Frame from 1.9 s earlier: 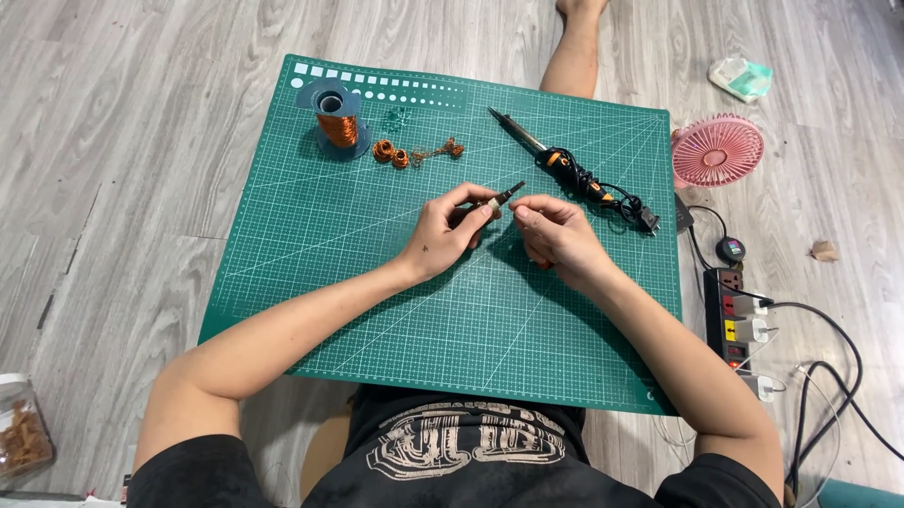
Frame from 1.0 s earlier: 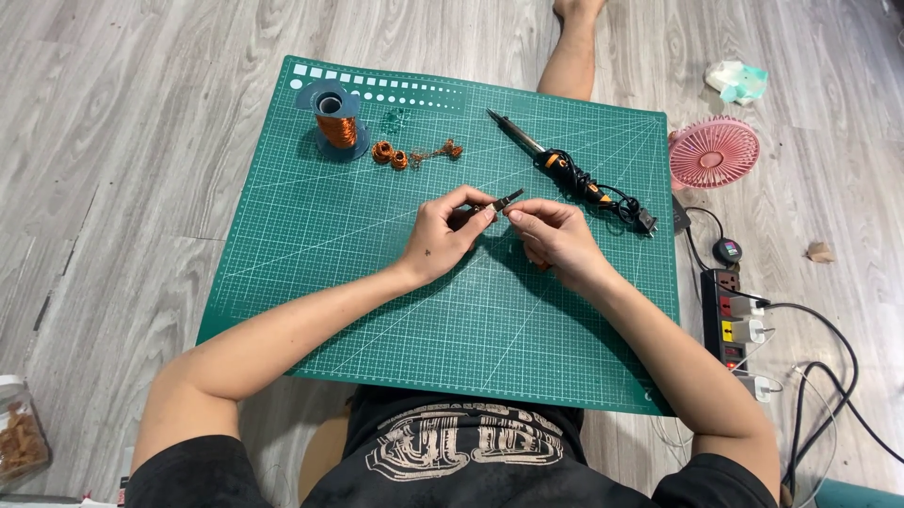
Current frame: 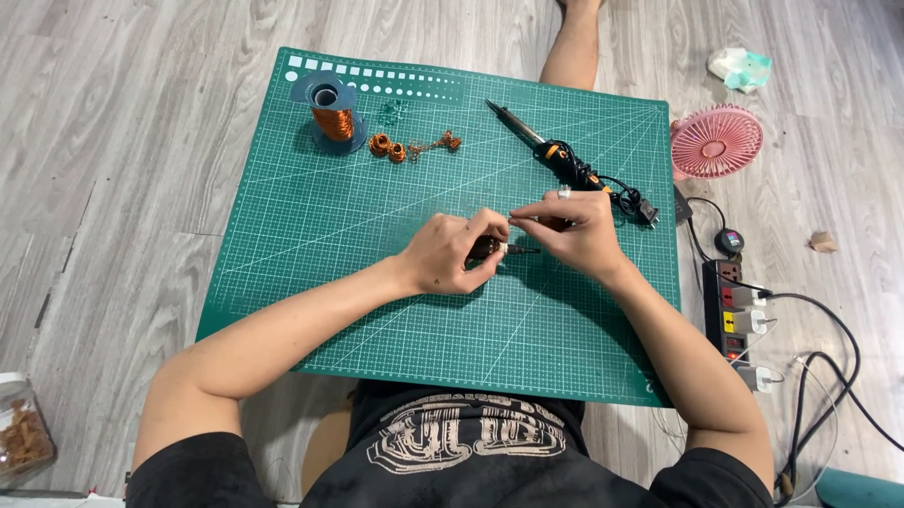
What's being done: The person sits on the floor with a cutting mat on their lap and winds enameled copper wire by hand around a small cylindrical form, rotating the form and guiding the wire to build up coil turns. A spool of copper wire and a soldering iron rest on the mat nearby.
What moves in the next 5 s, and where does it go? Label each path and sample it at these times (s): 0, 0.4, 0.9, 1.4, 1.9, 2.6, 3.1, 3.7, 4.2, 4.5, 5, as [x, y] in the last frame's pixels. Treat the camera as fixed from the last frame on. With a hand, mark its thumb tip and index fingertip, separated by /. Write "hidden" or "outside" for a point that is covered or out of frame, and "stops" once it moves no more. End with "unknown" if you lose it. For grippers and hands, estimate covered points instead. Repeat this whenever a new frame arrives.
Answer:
dark-handled screwdriver (winding form): [496, 248] [483, 224] [489, 249] [475, 217] [486, 231] [476, 212] [485, 239] [476, 212] [474, 210] [484, 225] [490, 249]
small bundle of copper wire: [554, 223] [534, 239] [533, 237] [532, 236] [533, 236] [534, 237] [532, 238] [530, 240] [523, 245] [530, 241] [544, 234]
left hand: [498, 249]/[503, 231] [491, 222]/[494, 218] [496, 248]/[498, 239] [485, 215]/[489, 209] [493, 230]/[495, 219] [487, 209]/[484, 206] [495, 243]/[493, 231] [485, 213]/[475, 187] [480, 207]/[477, 199] [494, 224]/[487, 218] [502, 253]/[506, 236]
right hand: [518, 217]/[515, 217] [506, 239]/[499, 231] [511, 226]/[509, 233] [500, 229]/[494, 226] [510, 234]/[508, 240] [498, 233]/[493, 232] [512, 231]/[511, 240] [501, 234]/[494, 232] [500, 242]/[492, 234] [505, 233]/[504, 234] [513, 235]/[513, 239]

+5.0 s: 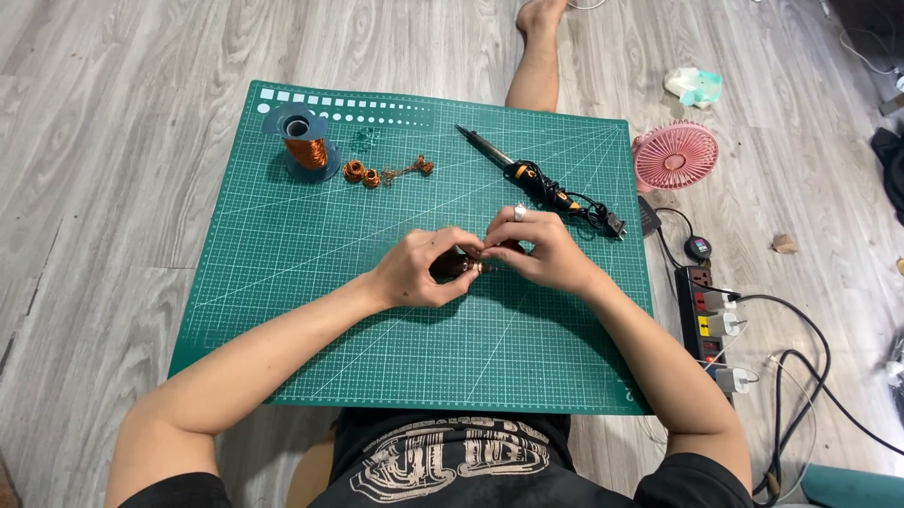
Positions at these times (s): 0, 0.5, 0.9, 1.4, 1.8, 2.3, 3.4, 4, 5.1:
dark-handled screwdriver (winding form): [463, 264] [445, 221] [446, 223] [458, 244] [457, 243] [451, 220] [438, 208] [458, 241] [450, 234]
small bundle of copper wire: [514, 246] [498, 250] hidden hidden hidden hidden hidden hidden [475, 281]
left hand: [475, 267]/[478, 250] [450, 217]/[454, 215] [452, 219]/[454, 215] [466, 245]/[469, 232] [466, 240]/[467, 225] [453, 218]/[458, 211] [440, 209]/[444, 201] [463, 242]/[466, 237] [456, 232]/[456, 228]
right hand: [485, 248]/[484, 253] [473, 245]/[470, 242] [477, 249]/[466, 253] [485, 235]/[473, 237] [491, 233]/[476, 239] [528, 204]/[506, 199] [556, 207]/[531, 197] [518, 231]/[507, 199] [496, 212]/[492, 219]

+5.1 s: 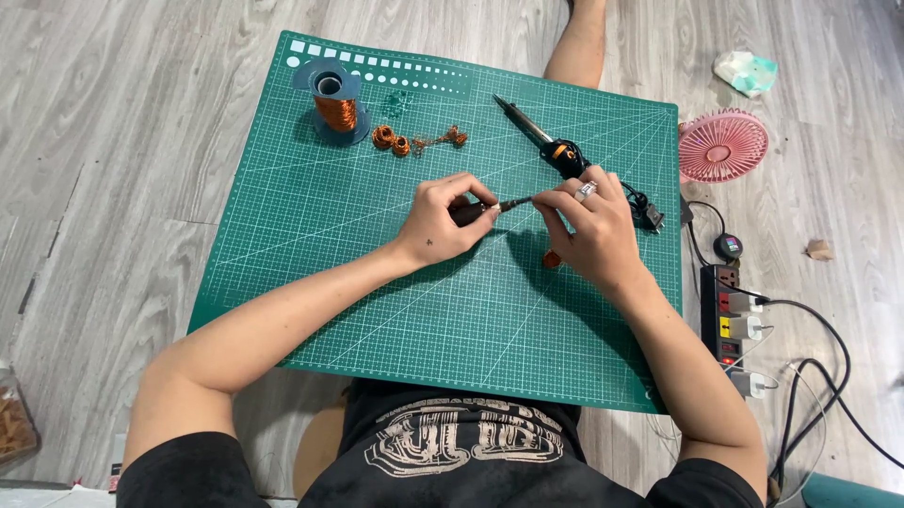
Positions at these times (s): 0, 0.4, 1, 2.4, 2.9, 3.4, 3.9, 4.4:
dark-handled screwdriver (winding form): [487, 210] [491, 226] [499, 248] [491, 219] [491, 242] [493, 232] [484, 213] [497, 240]
left hand: [493, 209]/[494, 204] [496, 227]/[501, 221] [507, 252]/[509, 228] [499, 219]/[498, 213] [505, 246]/[505, 225] [501, 233]/[506, 205] [498, 212]/[484, 190] [505, 243]/[507, 213]
right hand: [540, 192]/[535, 198] [539, 202]/[534, 205] [519, 220]/[519, 220] [516, 226]/[512, 230] [520, 217]/[522, 219] [518, 221]/[520, 230] [513, 223]/[512, 221] [524, 220]/[516, 226]

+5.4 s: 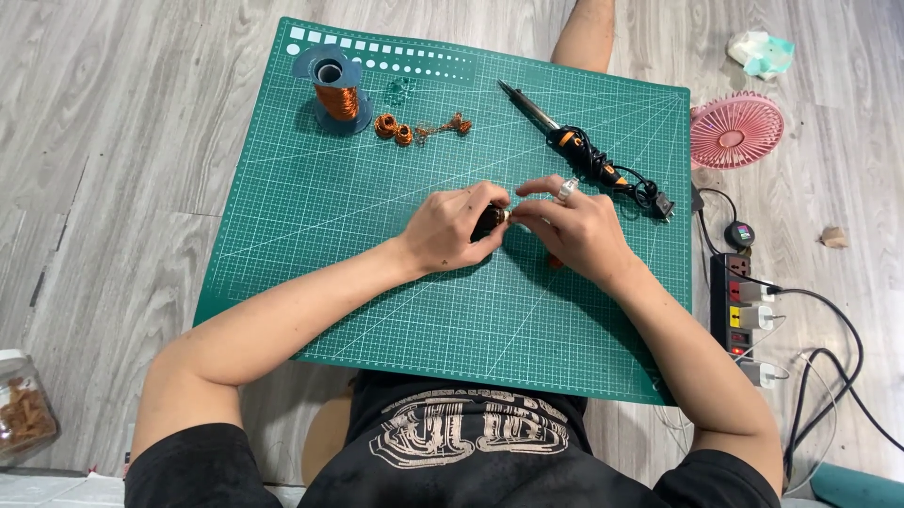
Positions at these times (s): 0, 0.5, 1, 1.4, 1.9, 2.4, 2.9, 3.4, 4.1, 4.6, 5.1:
dark-handled screwdriver (winding form): [497, 216] [501, 214] [507, 209] [504, 221] [507, 226] [495, 192] [500, 203] [515, 232] [511, 230] [494, 186] [505, 214]
small bundle of copper wire: [555, 262] hidden hidden hidden hidden [550, 229] hidden hidden hidden hidden hidden
left hand: [504, 219]/[506, 199] [507, 221]/[504, 205] [514, 218]/[510, 197] [511, 228]/[507, 210] [512, 233]/[511, 216] [502, 197]/[496, 189] [504, 207]/[498, 199] [517, 235]/[520, 221] [513, 237]/[518, 208] [503, 193]/[501, 180] [516, 219]/[520, 207]
right hand: [523, 208]/[518, 210] [526, 207]/[523, 204] [529, 199]/[529, 196] [522, 208]/[525, 209] [527, 214]/[527, 207] [521, 218]/[509, 208] [525, 211]/[514, 211] [532, 202]/[531, 200] [540, 200]/[531, 200] [527, 220]/[514, 222] [533, 208]/[523, 202]

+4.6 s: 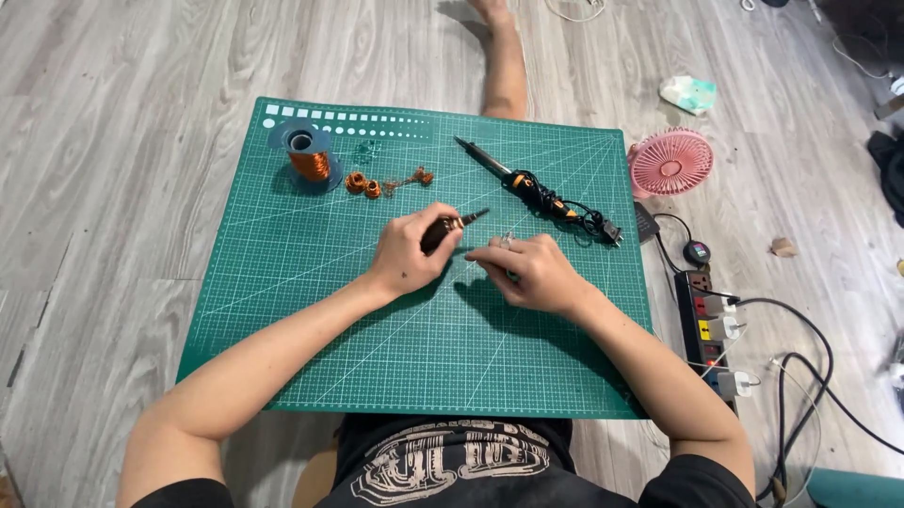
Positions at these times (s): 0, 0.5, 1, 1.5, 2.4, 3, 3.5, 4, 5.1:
dark-handled screwdriver (winding form): [452, 226] [464, 250] [471, 270] [455, 240] [461, 250] [453, 236] [448, 225] [474, 262] [448, 217]
left hand: [461, 232]/[458, 220] [474, 254]/[477, 242] [478, 273]/[478, 263] [464, 242]/[469, 233] [472, 255]/[474, 241] [461, 237]/[461, 231] [457, 227]/[455, 220] [475, 265]/[479, 237] [456, 222]/[451, 215]
right hand: [484, 254]/[472, 256] [490, 242]/[480, 238] [503, 224]/[492, 220] [485, 253]/[476, 250] [484, 257]/[485, 257] [478, 259]/[470, 259] [479, 251]/[470, 255] [491, 231]/[483, 234] [481, 241]/[473, 242]

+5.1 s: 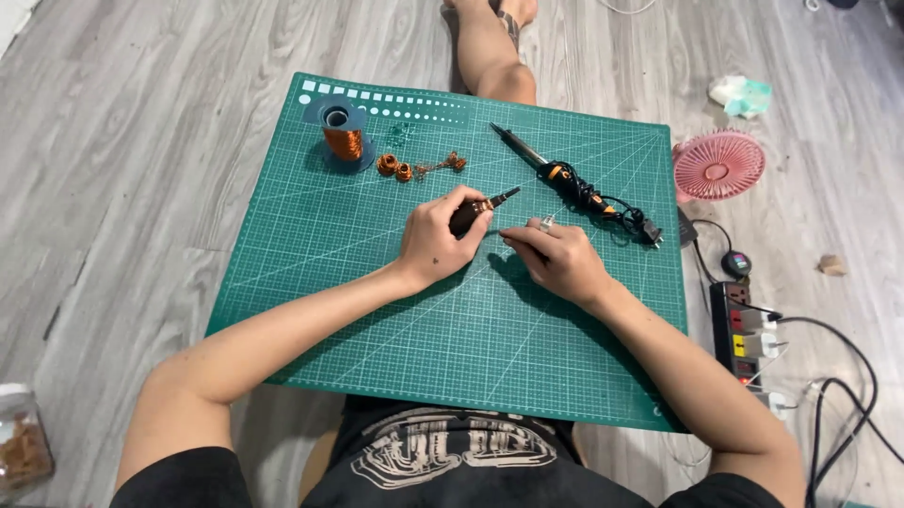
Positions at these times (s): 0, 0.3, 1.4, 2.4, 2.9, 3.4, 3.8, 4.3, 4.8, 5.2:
dark-handled screwdriver (winding form): [480, 207] [491, 221] [493, 217] [501, 236] [509, 248] [498, 228] [505, 248] [494, 218] [499, 239] [505, 257]
small bundle of copper wire: hidden hidden hidden hidden [566, 225] [563, 231] [561, 237] [538, 230] [522, 251] [549, 223]
left hand: [488, 213]/[483, 206] [499, 225]/[493, 220] [501, 226]/[496, 210] [509, 246]/[509, 226] [513, 257]/[520, 235] [507, 238]/[505, 217] [506, 262]/[513, 231] [502, 234]/[503, 208] [498, 247]/[509, 227] [503, 264]/[514, 232]
right hand: [512, 235]/[504, 235] [516, 235]/[505, 238] [518, 239]/[513, 241] [527, 230]/[519, 236] [527, 229]/[530, 226] [523, 237]/[515, 240] [528, 223]/[524, 223] [518, 232]/[511, 224] [514, 248]/[514, 241] [522, 231]/[528, 213]

